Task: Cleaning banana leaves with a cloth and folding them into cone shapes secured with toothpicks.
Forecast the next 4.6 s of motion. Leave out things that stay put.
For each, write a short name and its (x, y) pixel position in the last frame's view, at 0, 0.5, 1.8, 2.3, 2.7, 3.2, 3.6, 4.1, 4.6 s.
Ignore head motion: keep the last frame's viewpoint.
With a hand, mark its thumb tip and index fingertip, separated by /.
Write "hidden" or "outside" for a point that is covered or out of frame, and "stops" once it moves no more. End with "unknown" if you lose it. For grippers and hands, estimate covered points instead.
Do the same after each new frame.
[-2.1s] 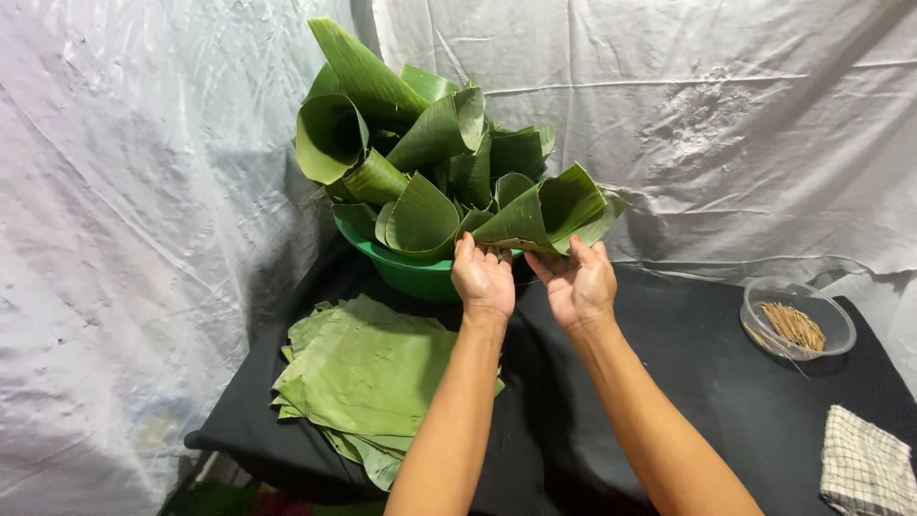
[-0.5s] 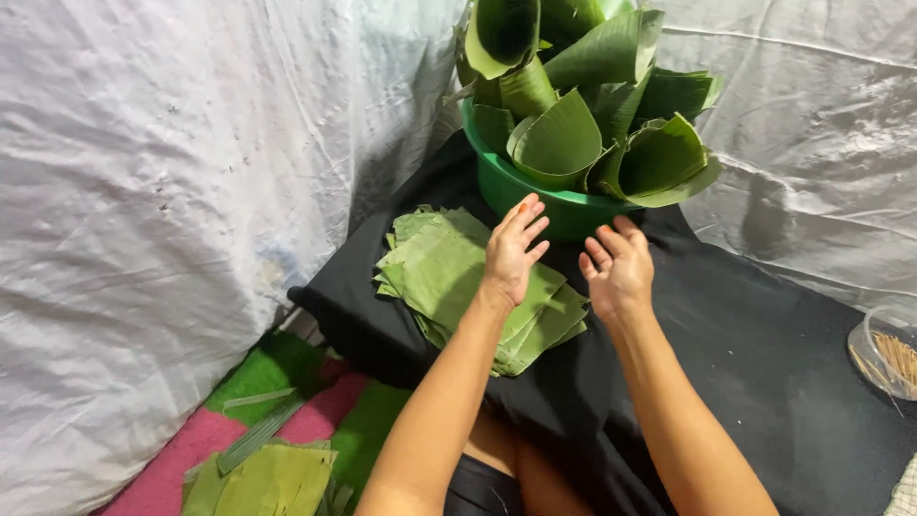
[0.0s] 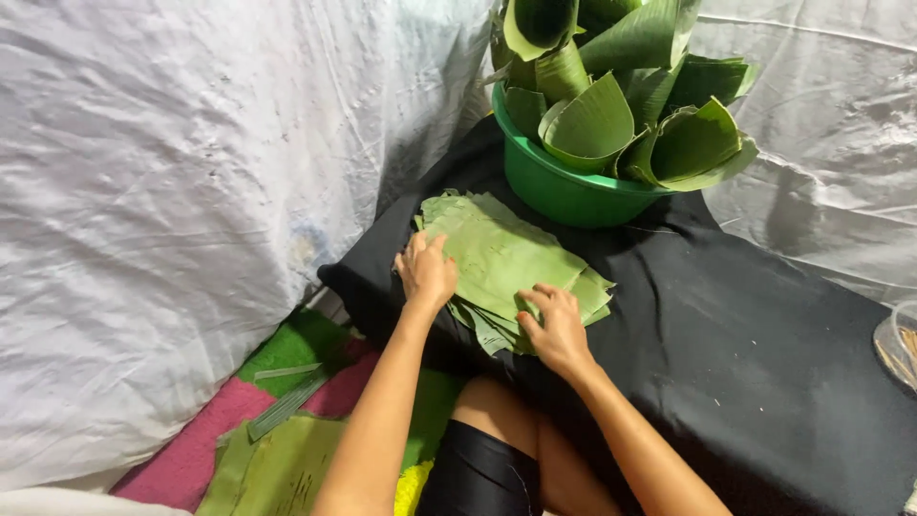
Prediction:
wrinkled banana leaf piece: (502, 259) (501, 262) (598, 297) (726, 368) (766, 400) (778, 413) (779, 403) (783, 404) (775, 400)
white checkered cloth: outside outside outside outside outside outside (747, 391) (791, 387) (825, 400)
left hand: (453, 254)/(436, 232) (436, 256)/(410, 237) (526, 290)/(515, 220) (649, 359)/(664, 302) (685, 379)/(698, 333) (687, 384)/(695, 366) (684, 380)/(696, 374) stops
right hand: (519, 315)/(519, 293) (519, 325)/(519, 303) (653, 328)/(670, 301) (795, 421)/(824, 397) (867, 461)/(883, 429) outside (717, 405)/(705, 376) (773, 409)/(753, 375) (803, 409)/(786, 382)

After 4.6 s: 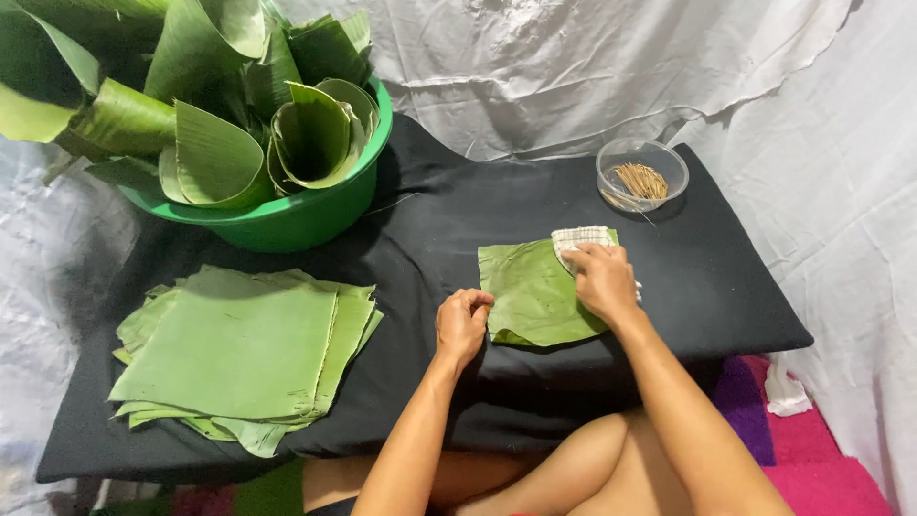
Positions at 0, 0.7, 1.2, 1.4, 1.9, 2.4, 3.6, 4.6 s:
white checkered cloth: (592, 255) (585, 263) (597, 274) (579, 279) (606, 280) (556, 264) (590, 264) (538, 295)
left hand: (485, 312)/(492, 305) (484, 313)/(490, 308) (481, 312)/(490, 307) (482, 313)/(490, 307) (481, 313)/(489, 307) (477, 311)/(487, 304) (591, 294)/(598, 262) (536, 323)/(544, 291)
right hand: (583, 271)/(563, 257) (574, 285)/(553, 266) (591, 296)/(569, 277) (570, 302)/(548, 285) (598, 303)/(577, 283) (546, 286)/(532, 269) (632, 280)/(627, 244) (630, 283)/(626, 248)

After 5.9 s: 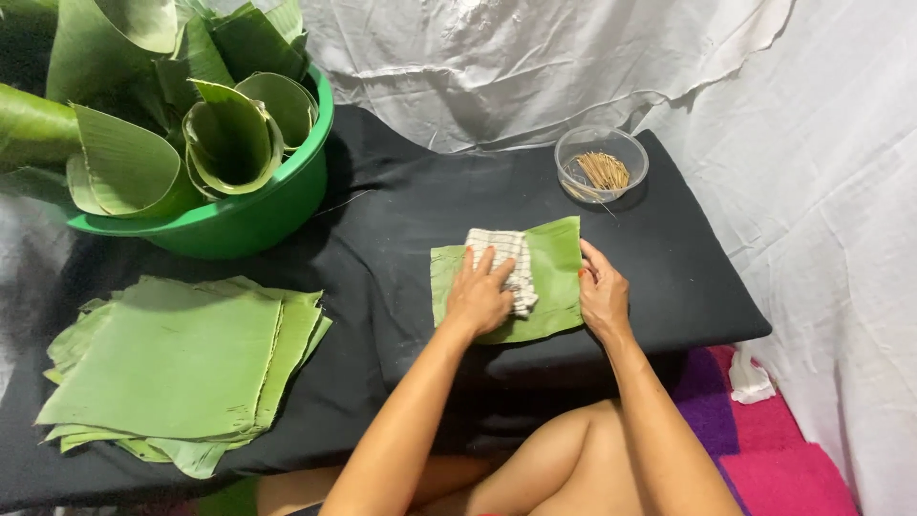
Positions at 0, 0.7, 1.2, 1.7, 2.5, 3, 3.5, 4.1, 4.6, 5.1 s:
wrinkled banana leaf piece: (512, 282) (515, 284) (508, 286) (513, 285) (501, 283) (484, 295) stops
white checkered cloth: (502, 267) (485, 285) (456, 295) (461, 290) (613, 270) (613, 270) (552, 241) (525, 262) (509, 295) (499, 322)
left hand: (506, 295)/(510, 264) (490, 317)/(493, 281) (410, 301)/(410, 278) (421, 317)/(426, 288) (428, 283)/(441, 279) (412, 291)/(384, 233) (412, 300)/(410, 258) (429, 307)/(408, 260) (437, 317)/(409, 259) (434, 314)/(407, 257)
right hand: (584, 275)/(579, 240) (587, 277)/(580, 241) (572, 273)/(574, 238) (470, 316)/(465, 278) (573, 309)/(570, 295) (543, 256)/(549, 245) (564, 267)/(547, 237) (519, 275)/(503, 262) (520, 307)/(502, 308) (512, 332)/(489, 345)

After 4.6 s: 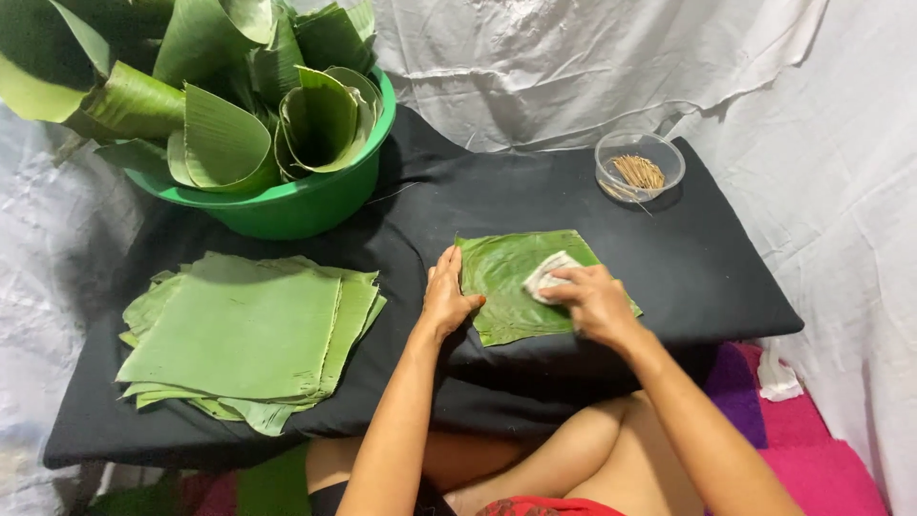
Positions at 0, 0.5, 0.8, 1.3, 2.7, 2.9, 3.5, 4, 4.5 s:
white checkered cloth: (559, 281) (552, 304) (625, 287) (536, 258) (573, 258) (545, 263) (567, 281) (518, 283) (495, 277)
left hand: (486, 302)/(458, 247) (483, 299)/(457, 244) (484, 300)/(458, 245) (481, 301)/(456, 246) (600, 289)/(588, 255) (564, 293)/(554, 260) (591, 317)/(583, 278) (543, 309)/(533, 275) (516, 302)/(509, 271)
right hand: (565, 295)/(546, 296) (559, 317)/(536, 330) (634, 297)/(610, 299) (532, 272)/(514, 264) (620, 295)/(621, 282) stops

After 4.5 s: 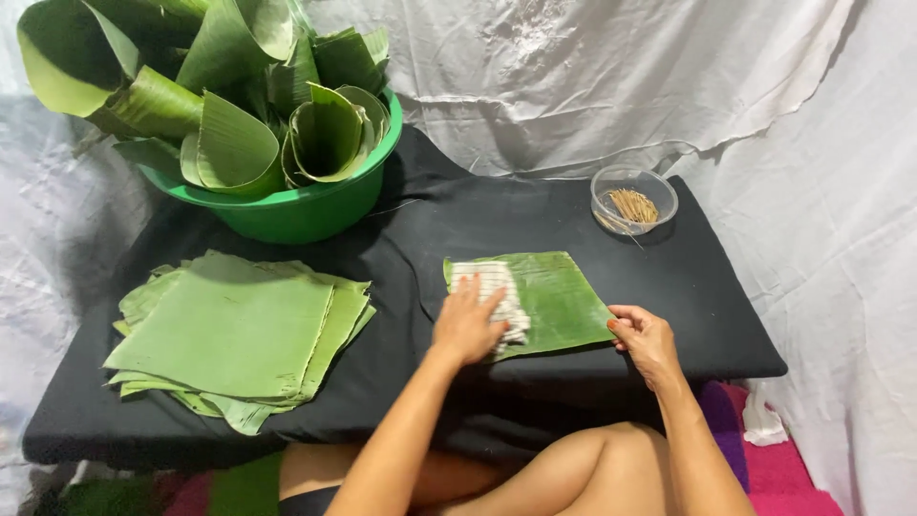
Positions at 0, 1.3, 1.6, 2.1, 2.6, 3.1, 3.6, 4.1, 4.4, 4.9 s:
wrinkled banana leaf piece: (530, 304) (524, 304) (532, 305) (541, 308) (532, 308) (524, 300) (520, 306) (536, 207) (515, 279) (517, 297)
white checkered cloth: (489, 297) (547, 288) (495, 292) (529, 290) (526, 286) (659, 291) stops
left hand: (507, 323)/(503, 292) (570, 315)/(562, 281) (514, 317)/(506, 285) (488, 292)/(481, 254) (473, 312)/(457, 263) (457, 310)/(461, 268) (457, 299)/(457, 259) (475, 290)/(469, 263) (468, 285)/(426, 259) (458, 300)/(466, 275)
right hand: (610, 323)/(611, 310) (613, 322)/(615, 307) (612, 322)/(614, 308) (614, 318)/(616, 304) (524, 312)/(526, 285) (618, 292)/(611, 275) (561, 277)/(563, 271) (584, 272)/(576, 277) (525, 335)/(525, 332) (561, 326)/(575, 289)

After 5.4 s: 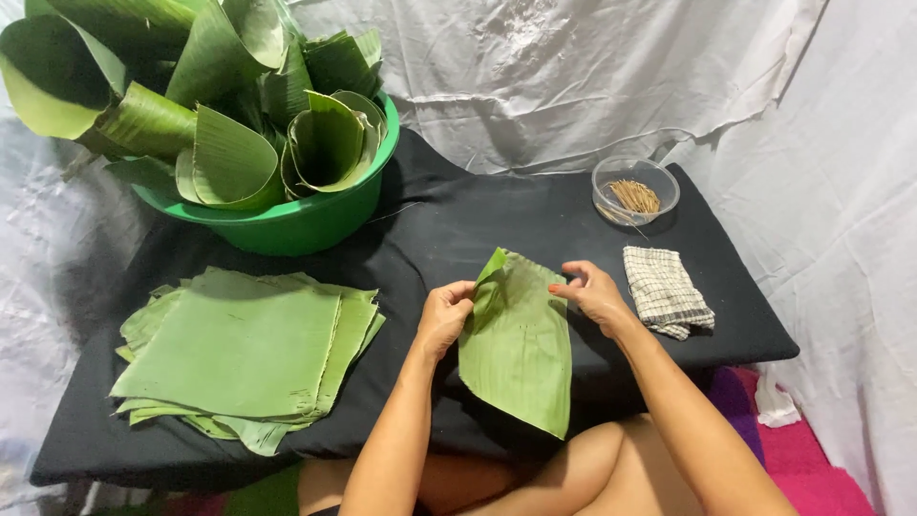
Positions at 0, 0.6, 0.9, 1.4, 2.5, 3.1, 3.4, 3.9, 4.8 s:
wrinkled banana leaf piece: (517, 340) (524, 347) (524, 340) (522, 338) (524, 320) (542, 320) (551, 337) (547, 309) (546, 311)
left hand: (469, 307)/(489, 288) (482, 308)/(495, 288) (486, 309)/(502, 287) (477, 306)/(496, 276) (483, 296)/(493, 274) (487, 304)/(505, 287) (495, 294)/(503, 282) (490, 300)/(489, 272) (511, 333)/(518, 310)
right hand: (549, 290)/(565, 269) (586, 282)/(588, 269) (572, 264)/(585, 243) (527, 305)/(522, 296) (554, 289)/(596, 263) (554, 313)/(558, 286) (557, 323)/(557, 296) (576, 318)/(571, 285) (573, 281)/(571, 239)

